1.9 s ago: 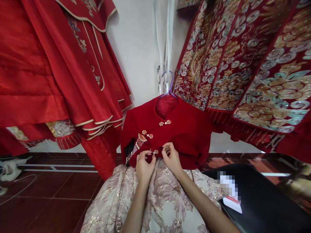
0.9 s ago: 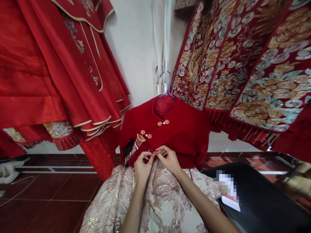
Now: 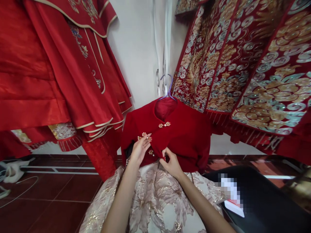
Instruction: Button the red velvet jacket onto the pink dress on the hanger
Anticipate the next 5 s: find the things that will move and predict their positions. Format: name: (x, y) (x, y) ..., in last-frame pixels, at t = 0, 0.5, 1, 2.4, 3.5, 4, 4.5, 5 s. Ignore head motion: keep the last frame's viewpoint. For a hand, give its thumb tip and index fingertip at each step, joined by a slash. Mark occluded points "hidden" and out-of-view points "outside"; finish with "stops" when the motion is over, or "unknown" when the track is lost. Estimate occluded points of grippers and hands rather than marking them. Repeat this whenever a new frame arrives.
red velvet jacket: (166, 135) (166, 135) (166, 135) (166, 140) (168, 116) (130, 148) stops
pink floral brocade dress: (158, 202) (158, 202) (158, 202) (158, 202) (163, 180) (162, 178) (163, 177) (166, 178)
left hand: (146, 136)/(149, 136) (147, 138)/(148, 137) (161, 127)/(161, 124) (160, 121)/(162, 118) (147, 110)/(141, 110) (133, 112)/(133, 118) (139, 125)/(142, 125) (148, 118)/(150, 121)
right hand: (162, 159)/(164, 158) (162, 160)/(163, 158) (162, 159)/(165, 160) (158, 108)/(160, 100) (188, 116)/(195, 116) (200, 119)/(198, 114) (203, 135)/(200, 135) (221, 133)/(216, 123)

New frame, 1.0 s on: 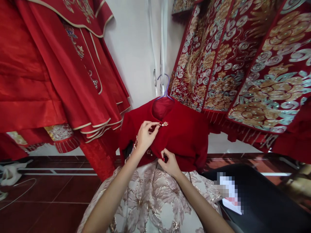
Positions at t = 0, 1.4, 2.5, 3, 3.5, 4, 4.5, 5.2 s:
red velvet jacket: (164, 135) (164, 140) (166, 116) (128, 148) stops
pink floral brocade dress: (155, 202) (155, 202) (160, 179) (160, 177) (161, 176) (164, 177) (164, 180) (165, 182)
left hand: (159, 127)/(159, 124) (158, 121)/(159, 118) (145, 111)/(138, 110) (131, 112)/(131, 118) (137, 125)/(140, 126) (146, 118)/(148, 121) (137, 118)/(133, 117) (150, 124)/(145, 125)
right hand: (160, 159)/(163, 159) (154, 108)/(156, 100) (185, 115)/(193, 115) (197, 119)/(196, 114) (200, 134)/(197, 134) (217, 132)/(213, 122) unknown

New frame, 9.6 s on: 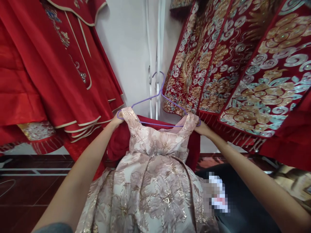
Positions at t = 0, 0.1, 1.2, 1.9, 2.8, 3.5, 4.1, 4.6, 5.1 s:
red velvet jacket: (158, 124) (158, 123) (160, 120) (158, 123) (158, 132) stops
right hand: (189, 127)/(189, 125) (189, 126)/(188, 125) (201, 122)/(199, 122) (161, 132)/(165, 127) (159, 127)/(156, 125) (158, 129)/(157, 126) (161, 147)/(156, 138) (144, 147)/(141, 140) (144, 144)/(141, 138)

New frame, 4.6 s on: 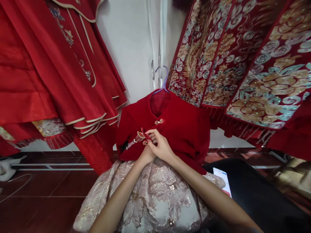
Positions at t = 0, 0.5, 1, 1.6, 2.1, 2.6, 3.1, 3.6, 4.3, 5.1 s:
left hand: (157, 147)/(160, 144) (142, 137)/(139, 133) (143, 136)/(141, 131) (145, 135)/(143, 131) (144, 135)/(142, 131) (143, 134)/(142, 131) (143, 135)/(142, 132) (143, 135)/(142, 133) (141, 136)/(141, 133) (144, 154)/(143, 152)
right hand: (149, 142)/(146, 135) (149, 139)/(146, 133) (145, 135)/(145, 131) (146, 134)/(148, 129) (146, 134)/(147, 130) (146, 132)/(145, 129) (146, 133)/(144, 130) (145, 135)/(142, 130) (144, 133)/(142, 130) (162, 152)/(161, 150)

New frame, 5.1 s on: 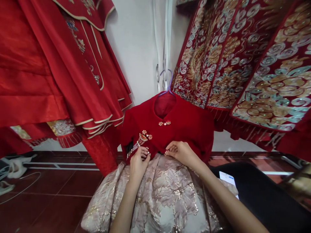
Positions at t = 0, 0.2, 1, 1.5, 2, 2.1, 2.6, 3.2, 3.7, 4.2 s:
left hand: (149, 155)/(148, 153) (149, 154)/(149, 152) (149, 152)/(148, 150) (150, 154)/(146, 150) (149, 153)/(148, 152) (150, 153)/(148, 152) (147, 145)/(145, 144) (146, 134)/(147, 133) (143, 133)/(145, 131) (147, 131)/(148, 133)
right hand: (167, 154)/(166, 151) (157, 148)/(158, 146) (151, 148)/(150, 147) (154, 148)/(151, 147) (157, 153)/(155, 148) (157, 154)/(154, 149) (159, 151)/(156, 148) (165, 146)/(162, 143) stops

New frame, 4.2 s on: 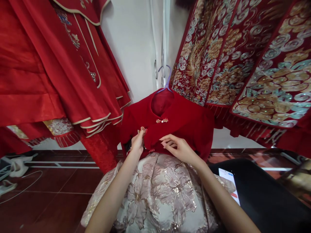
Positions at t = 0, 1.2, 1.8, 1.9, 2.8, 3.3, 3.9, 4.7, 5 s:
red velvet jacket: (165, 127) (166, 129) (163, 113) (164, 111) (168, 111) (167, 115) (140, 136) stops
pink floral brocade dress: (158, 193) (158, 193) (158, 193) (158, 193) (164, 176) (162, 176) (160, 176) (162, 173) (162, 174)
left hand: (145, 129)/(147, 131) (164, 117)/(163, 117) (154, 123)/(144, 112) (156, 127)/(146, 115) (149, 111)/(140, 114) (139, 105)/(134, 108) (131, 120)/(133, 123) (140, 115)/(140, 115) (139, 115)/(138, 113)
right hand: (164, 144)/(161, 141) (174, 110)/(172, 105) (177, 126)/(191, 113) (178, 129)/(191, 116) (193, 110)/(201, 111) (192, 109)/(199, 112) (207, 116)/(202, 115) (226, 130)/(223, 125) (229, 129)/(229, 124)

